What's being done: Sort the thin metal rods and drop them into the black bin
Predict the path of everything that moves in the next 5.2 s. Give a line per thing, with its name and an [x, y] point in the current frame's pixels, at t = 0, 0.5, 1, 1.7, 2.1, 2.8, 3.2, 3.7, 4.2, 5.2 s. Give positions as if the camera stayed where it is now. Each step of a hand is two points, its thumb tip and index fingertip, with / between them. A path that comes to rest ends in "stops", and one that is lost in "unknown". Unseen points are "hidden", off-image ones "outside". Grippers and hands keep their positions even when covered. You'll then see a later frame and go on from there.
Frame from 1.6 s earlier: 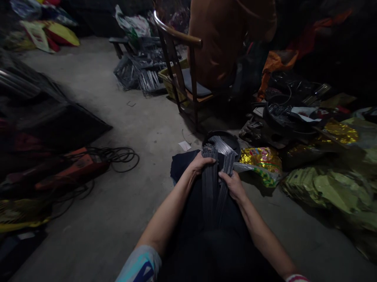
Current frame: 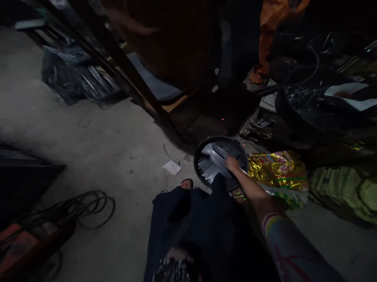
large bundle of thin metal rods: hidden hidden [215, 264] outside outside outside outside outside outside outside
right hand: [224, 160]/[226, 158] [220, 158]/[224, 153] [233, 173]/[233, 172] outside outside outside outside outside outside/[229, 280] outside/[236, 274]

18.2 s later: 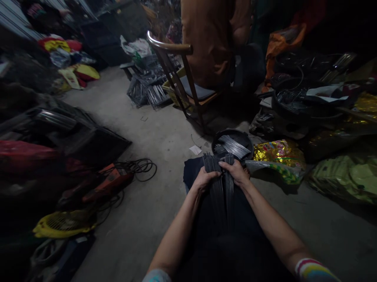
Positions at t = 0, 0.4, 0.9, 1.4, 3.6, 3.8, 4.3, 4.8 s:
large bundle of thin metal rods: [216, 186] [216, 186] [216, 187] [214, 188] [209, 160] [218, 162] [230, 180] [217, 180]
small bunch of thin metal rods: [229, 183] [228, 183] [229, 183] [228, 184] [235, 143] stops
left hand: [220, 174]/[220, 167] [221, 173]/[219, 167] [221, 175]/[219, 166] [219, 177]/[219, 169] [218, 164]/[217, 164] [227, 169]/[227, 161] [238, 192]/[239, 178] [225, 183]/[222, 171]
right hand: [221, 163]/[221, 162] [222, 162]/[223, 163] [219, 163]/[221, 164] [220, 163]/[221, 164] [234, 154]/[236, 150] [239, 154]/[241, 153] [249, 172]/[224, 153] [221, 169]/[220, 162]

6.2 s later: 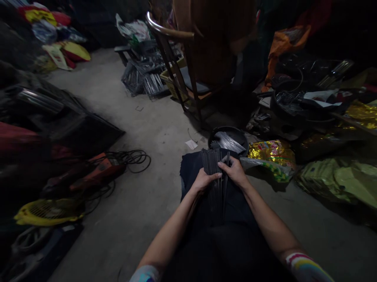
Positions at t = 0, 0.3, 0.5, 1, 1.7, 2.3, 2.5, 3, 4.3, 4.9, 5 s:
right hand: [219, 163]/[222, 164] [220, 162]/[221, 160] [218, 161]/[220, 162] [217, 160]/[219, 162] [218, 160]/[220, 161] [219, 160]/[219, 158] [215, 160]/[217, 160] [215, 160]/[218, 161] [216, 160]/[218, 161] stops

